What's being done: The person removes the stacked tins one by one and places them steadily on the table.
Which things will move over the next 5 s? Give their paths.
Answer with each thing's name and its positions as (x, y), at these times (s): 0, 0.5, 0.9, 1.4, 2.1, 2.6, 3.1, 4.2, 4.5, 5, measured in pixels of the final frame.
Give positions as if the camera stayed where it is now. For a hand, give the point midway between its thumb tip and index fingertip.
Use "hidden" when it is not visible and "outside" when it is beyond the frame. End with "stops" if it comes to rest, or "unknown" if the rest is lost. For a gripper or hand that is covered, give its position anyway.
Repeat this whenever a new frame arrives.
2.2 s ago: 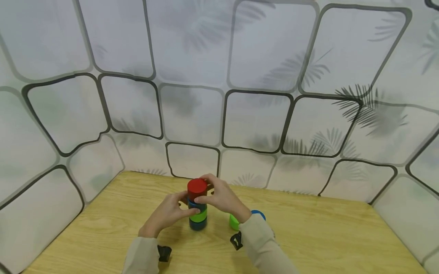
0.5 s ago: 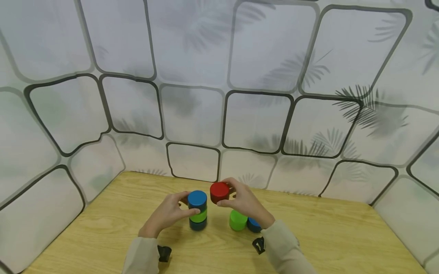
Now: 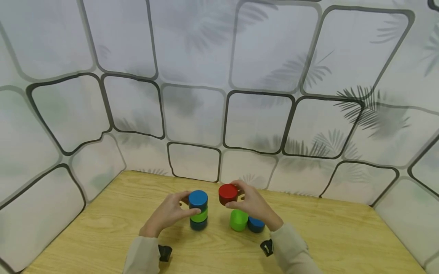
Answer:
red round tin: (228, 194) (236, 196) (241, 198) (245, 202) (252, 205) (259, 207) (262, 209) (270, 212) (270, 213) (274, 214)
right hand: (226, 195) (233, 196) (238, 199) (243, 202) (250, 205) (257, 207) (260, 209) (268, 213) (268, 215) (272, 216)

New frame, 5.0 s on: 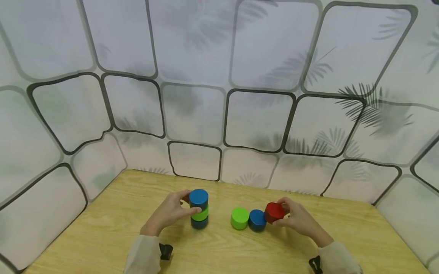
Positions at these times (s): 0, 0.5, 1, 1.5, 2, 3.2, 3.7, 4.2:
red round tin: (274, 212) (277, 218) (277, 222) stops
left hand: (200, 202) (200, 201) (200, 201) (200, 201) (200, 208) (201, 212) stops
right hand: (273, 215) (277, 221) (276, 225) (275, 220) (272, 207) (246, 192) (236, 191) (231, 192)

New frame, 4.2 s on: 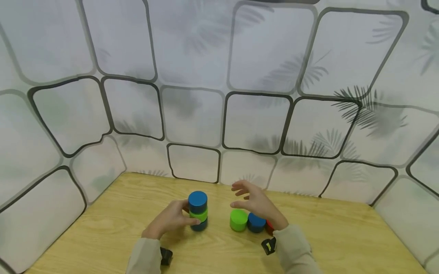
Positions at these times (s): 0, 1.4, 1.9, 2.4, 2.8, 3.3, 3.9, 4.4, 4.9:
blue round tin: (198, 202) (198, 202) (198, 202) (198, 202) (198, 201) (198, 201) (204, 200) (214, 200) (220, 200)
right hand: (230, 193) (210, 198) (206, 198) (202, 198) (199, 200) (197, 199) (203, 197) (212, 198) (219, 197)

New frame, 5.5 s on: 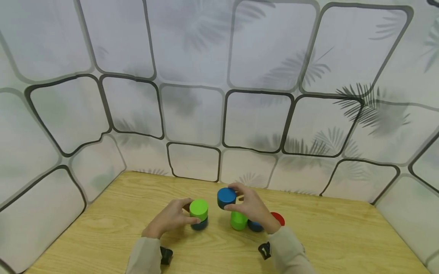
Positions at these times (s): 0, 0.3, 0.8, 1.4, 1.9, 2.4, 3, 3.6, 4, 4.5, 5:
blue round tin: (226, 198) (231, 199) (238, 199) (246, 197) (257, 197) (265, 198) (269, 200) (274, 202) (279, 205) (283, 207) (289, 211)
right hand: (225, 196) (229, 196) (237, 196) (245, 195) (255, 195) (263, 196) (268, 198) (272, 201) (277, 204) (282, 206) (287, 210)

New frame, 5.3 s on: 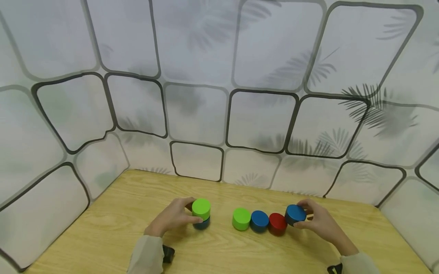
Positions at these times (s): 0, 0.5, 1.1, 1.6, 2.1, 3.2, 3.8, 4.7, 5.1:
blue round tin: (296, 215) (298, 219) (297, 224) (297, 227) stops
right hand: (293, 214) (296, 218) (295, 224) (294, 226) (293, 216) (275, 194) (256, 192) (235, 193) (229, 195)

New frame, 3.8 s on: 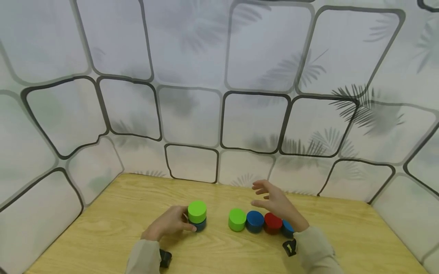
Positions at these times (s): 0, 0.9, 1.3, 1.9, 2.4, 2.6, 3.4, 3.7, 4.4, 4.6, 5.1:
green round tin: (197, 211) (197, 211) (197, 211) (197, 211) (197, 211) (197, 211) (197, 211) (197, 211) (199, 209) (201, 208) (210, 204)
right hand: (251, 192) (230, 194) (224, 196) (216, 200) (208, 203) (206, 204) (199, 208) (197, 208) (196, 209) (199, 207) (207, 203)

